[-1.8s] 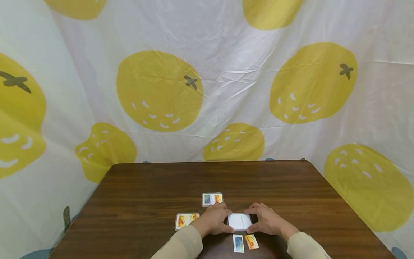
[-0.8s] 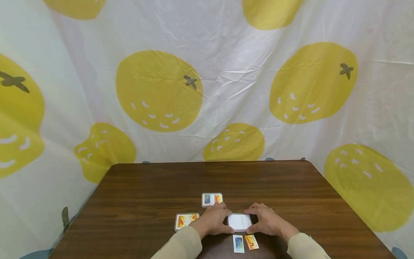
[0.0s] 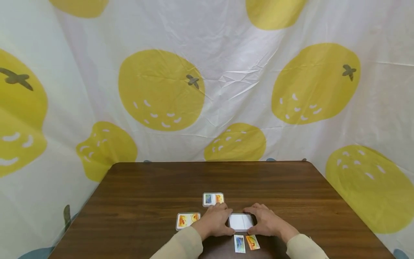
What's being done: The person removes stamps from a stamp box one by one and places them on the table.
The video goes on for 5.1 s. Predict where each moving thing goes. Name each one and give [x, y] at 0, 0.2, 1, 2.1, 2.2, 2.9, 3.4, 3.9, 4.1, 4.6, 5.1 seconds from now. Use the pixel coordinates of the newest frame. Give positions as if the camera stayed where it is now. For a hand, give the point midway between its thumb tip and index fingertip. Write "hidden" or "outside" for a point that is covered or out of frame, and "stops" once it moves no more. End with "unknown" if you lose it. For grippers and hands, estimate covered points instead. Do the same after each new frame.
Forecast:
left hand: [235, 216] [235, 215] [217, 205] [189, 211] [188, 212] [188, 214] stops
right hand: [246, 216] [245, 214] [231, 202] [207, 211] [205, 212] [201, 215] stops

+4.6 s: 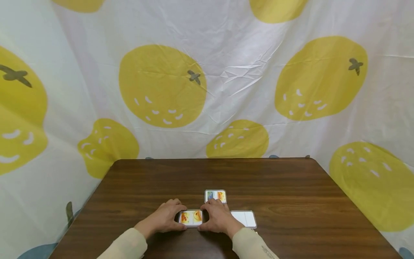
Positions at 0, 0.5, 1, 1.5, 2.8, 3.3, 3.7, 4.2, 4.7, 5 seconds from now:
clear plastic box lid: [191, 218] [191, 218] [191, 218] [191, 218] [186, 215] [180, 214] [173, 213] [163, 213] [155, 214] [152, 215]
left hand: [191, 214] [191, 214] [191, 213] [191, 213] [187, 211] [182, 209] [175, 209] [165, 209] [158, 210] [155, 211]

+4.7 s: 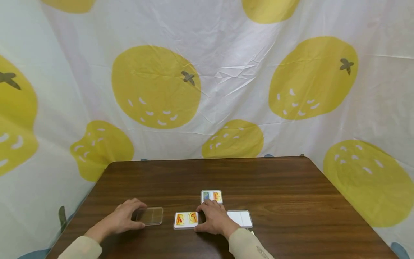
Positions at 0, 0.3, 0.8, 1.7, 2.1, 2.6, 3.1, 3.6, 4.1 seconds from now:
left hand: [153, 212] [150, 213] [148, 213] [159, 203] [165, 201] [173, 199] [181, 203] [184, 208] [185, 210]

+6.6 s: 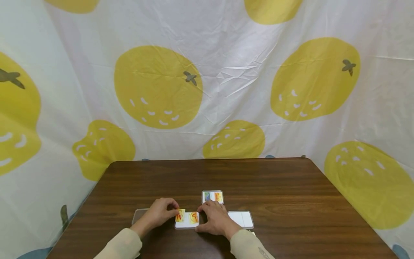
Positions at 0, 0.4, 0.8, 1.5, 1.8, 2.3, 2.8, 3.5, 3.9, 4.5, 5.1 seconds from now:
yellow and red stamp: [180, 215] [181, 215] [180, 214] [175, 222] [174, 228] [174, 235] [172, 237] stops
left hand: [183, 207] [183, 207] [181, 208] [176, 215] [176, 220] [175, 226] [173, 228] [175, 224] [181, 213] [187, 205] [192, 206]

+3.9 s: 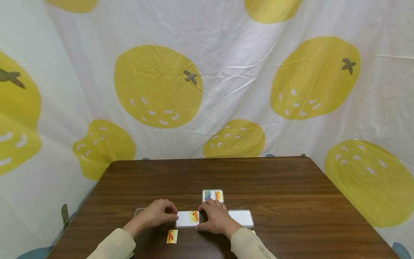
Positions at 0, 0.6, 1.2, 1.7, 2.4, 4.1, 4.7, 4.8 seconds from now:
left hand: [182, 212] [187, 204] [192, 205] [194, 208] [194, 209] [193, 205] stops

